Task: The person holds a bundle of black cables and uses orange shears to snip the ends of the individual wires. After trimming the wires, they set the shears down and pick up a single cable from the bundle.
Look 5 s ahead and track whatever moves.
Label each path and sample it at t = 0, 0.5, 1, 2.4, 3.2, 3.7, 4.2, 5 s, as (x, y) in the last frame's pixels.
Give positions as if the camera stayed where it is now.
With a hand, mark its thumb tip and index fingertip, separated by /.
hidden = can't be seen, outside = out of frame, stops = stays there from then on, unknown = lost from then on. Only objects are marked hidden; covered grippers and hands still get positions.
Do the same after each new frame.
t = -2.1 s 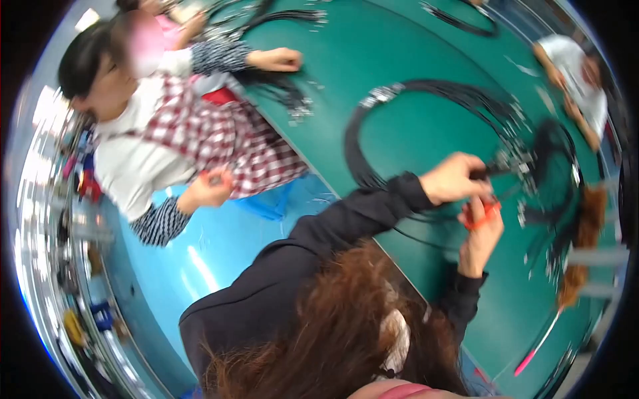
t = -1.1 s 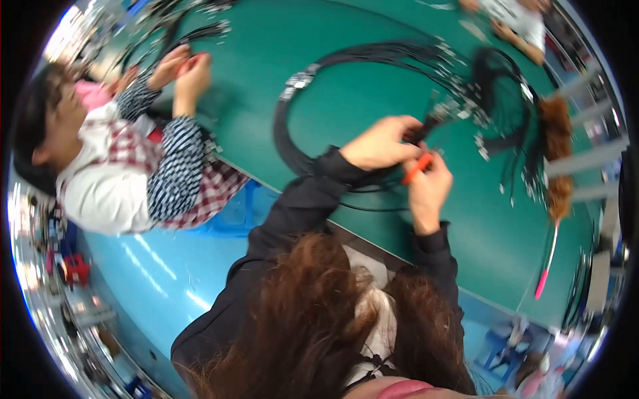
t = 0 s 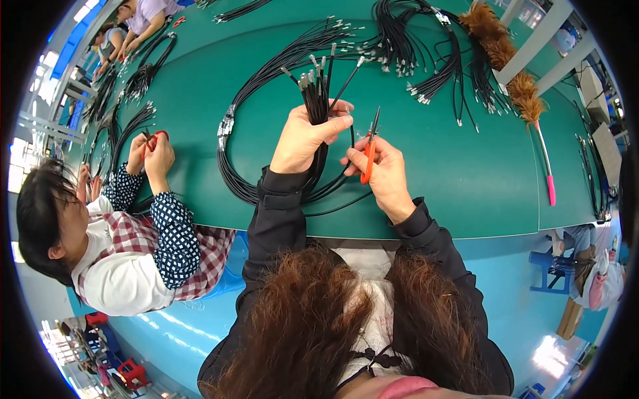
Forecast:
orange-handled shears: (370, 152) (375, 143) (378, 139) (387, 117) (382, 117) (388, 115) (384, 118) (379, 129)
long taped bundle of black cables: (227, 125) (226, 126) (225, 126) (231, 112) (229, 112) (228, 112) (229, 112) (224, 118)
single black cable: (352, 145) (354, 153) (355, 152) (358, 134) (358, 132) (358, 131) (355, 135) (353, 141)
left hand: (351, 118)/(348, 111) (350, 126)/(349, 123) (350, 131)/(350, 127) (352, 115)/(351, 117) (350, 115)/(351, 116) (349, 116)/(348, 114) (353, 119)/(351, 115) (349, 120)/(348, 120)
right hand: (351, 149)/(354, 149) (356, 141)/(355, 139) (357, 135)/(356, 135) (367, 114)/(364, 113) (363, 114)/(360, 113) (366, 112)/(364, 114) (362, 113)/(361, 115) (360, 123)/(357, 114)

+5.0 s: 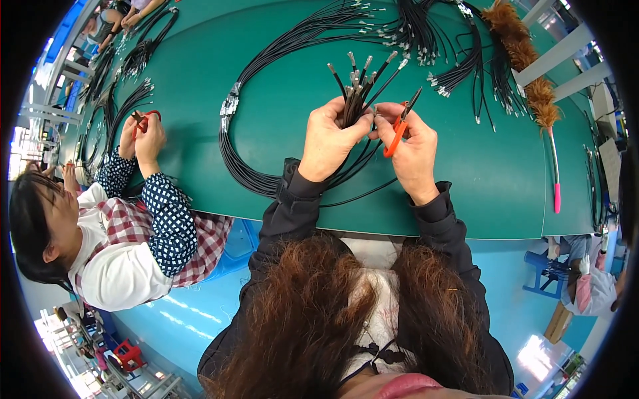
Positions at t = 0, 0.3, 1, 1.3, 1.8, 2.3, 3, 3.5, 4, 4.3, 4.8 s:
orange-handled shears: (400, 128) (408, 127) (395, 168) (397, 166) (396, 164) (396, 160) (410, 122) (421, 121) (410, 125) (413, 124) (408, 113)
right hand: (381, 119)/(378, 109) (388, 116)/(386, 105) (381, 151)/(377, 179) (383, 147)/(378, 178) (382, 146)/(377, 179) (382, 142)/(377, 171) (383, 120)/(382, 117) (397, 112)/(389, 114) (384, 119)/(380, 121) (392, 116)/(387, 118) (386, 105)/(381, 107)

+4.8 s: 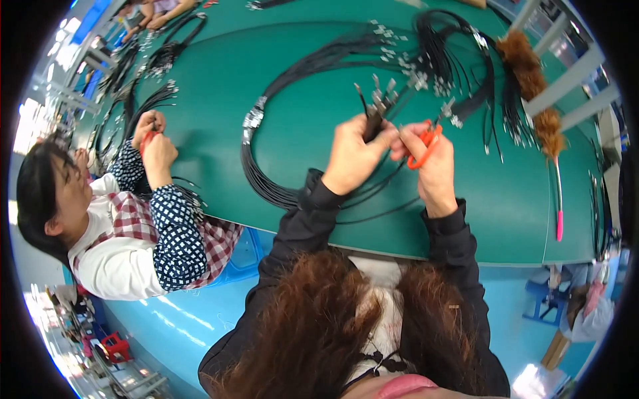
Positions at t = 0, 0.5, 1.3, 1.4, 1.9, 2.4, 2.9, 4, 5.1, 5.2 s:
orange-handled shears: (427, 141) (429, 141) (425, 145) (425, 143) (424, 146) (419, 140) (428, 162) (412, 168) (415, 178) (412, 181)
long taped bundle of black cables: (254, 118) (251, 116) (259, 115) (257, 114) (258, 115) (260, 114) (261, 109) (273, 104) (265, 109) (263, 110)
left hand: (396, 132)/(392, 131) (395, 135)/(393, 135) (394, 136)/(390, 145) (390, 132)/(387, 141) (391, 135)/(387, 147) (386, 134)/(386, 143) (385, 126)/(386, 133) (399, 130)/(398, 135) (395, 135)/(396, 141) (394, 135)/(395, 142)
right hand: (408, 132)/(402, 134) (419, 129)/(410, 135) (407, 138)/(402, 141) (408, 136)/(403, 139) (405, 137)/(401, 139) (403, 133)/(397, 138) (431, 138)/(410, 165) (407, 147)/(397, 180) (413, 155)/(401, 191) (410, 159)/(399, 195)

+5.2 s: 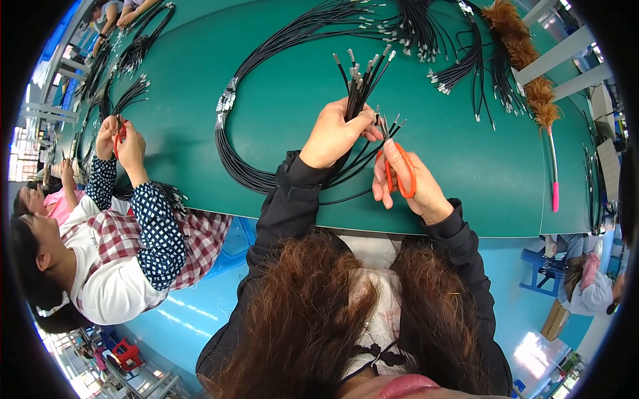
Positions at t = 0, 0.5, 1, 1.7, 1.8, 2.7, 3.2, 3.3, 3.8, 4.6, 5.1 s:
orange-handled shears: (395, 162) (395, 160) (396, 156) (397, 156) (402, 154) (414, 107) (404, 115) (391, 118) (360, 132) (390, 139) (382, 144)
single black cable: hidden hidden hidden hidden hidden hidden hidden hidden hidden (373, 108) (363, 124)
single black cable: (368, 140) (368, 141) (368, 142) (367, 143) (367, 144) (375, 140) (376, 149) (370, 159) (370, 159) hidden hidden
left hand: (372, 112)/(375, 118) (372, 113)/(376, 120) (374, 114)/(377, 120) (374, 115)/(375, 120) (373, 114)/(375, 119) (373, 112)/(376, 107) (360, 106)/(367, 102) (357, 102)/(363, 99) (353, 94)/(357, 91) (321, 81)/(319, 69) (355, 100)/(351, 93)
right hand: (391, 138)/(382, 177) (386, 140)/(382, 176) (384, 138)/(385, 175) (379, 143)/(388, 173) (386, 140)/(391, 169) (395, 98)/(385, 96) (382, 110)/(376, 108) (372, 115)/(370, 112) (346, 128)/(355, 126) (371, 138)/(368, 134) (366, 138)/(365, 136)

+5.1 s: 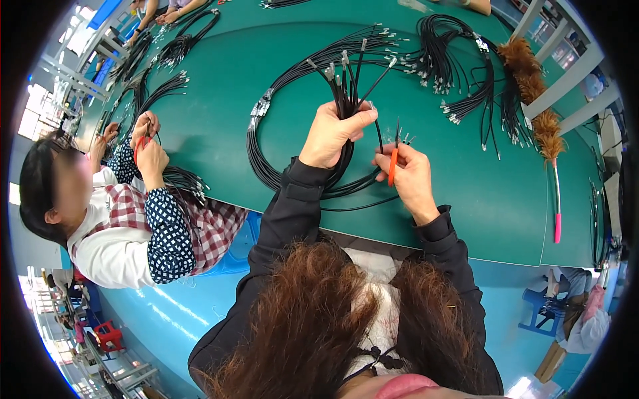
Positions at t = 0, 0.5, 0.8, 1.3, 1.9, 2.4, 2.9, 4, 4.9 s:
orange-handled shears: (393, 160) (401, 148) (400, 143) (401, 150) (413, 134) (418, 127) (418, 128) (412, 121) (404, 130)
long taped bundle of black cables: (261, 107) (259, 111) (260, 107) (263, 109) (263, 108) (263, 105) (262, 106) (265, 97) (268, 96)
single black cable: (379, 140) (383, 145) (383, 141) (386, 148) (388, 150) (388, 147) (388, 149) (384, 138) (385, 152)
left hand: (375, 116)/(372, 111) (378, 122)/(375, 121) (372, 114)/(369, 115) (379, 128)/(376, 124) (379, 127)/(378, 125) (381, 126)/(379, 124) (380, 128)/(378, 127) (377, 118)/(376, 116) (376, 122)/(377, 124)
right hand: (381, 153)/(380, 152) (383, 142)/(383, 143) (383, 139)/(383, 140) (384, 144)/(385, 146) (393, 129)/(393, 126) (397, 121)/(394, 120) (395, 123)/(392, 124) (391, 117)/(388, 117) (389, 122)/(389, 122)

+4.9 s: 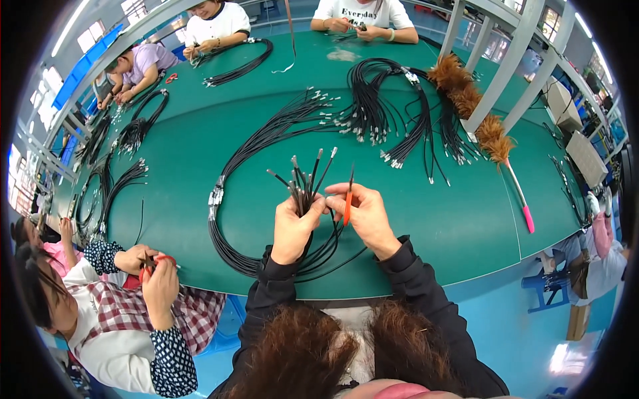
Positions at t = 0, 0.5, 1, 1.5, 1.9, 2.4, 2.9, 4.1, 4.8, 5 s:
orange-handled shears: (348, 200) (357, 188) (349, 202) (356, 201) (350, 210) (352, 207) (355, 183) (351, 230) (346, 225) (348, 223)
long taped bundle of black cables: (217, 196) (217, 190) (216, 193) (216, 195) (215, 197) (213, 198) (214, 190) (218, 189) (226, 186) (225, 186)
single black cable: (334, 225) (332, 211) (331, 211) (336, 206) (335, 213) (334, 211) (333, 207) (323, 215) (329, 215) (329, 215)
left hand: (320, 199)/(322, 200) (320, 191)/(321, 192) (319, 193)/(321, 194) (317, 186)/(323, 187) (324, 198)/(324, 198) (327, 197)/(328, 195) (328, 193)/(331, 192) (315, 190)/(320, 190) (321, 193)/(324, 195) (323, 192)/(326, 196)
right hand: (332, 197)/(333, 195) (342, 181)/(338, 184) (333, 199)/(332, 202) (334, 201)/(334, 202) (332, 205)/(332, 203) (334, 201)/(334, 198) (339, 179)/(337, 187) (345, 208)/(334, 245) (334, 206)/(334, 244) (335, 204)/(339, 244)

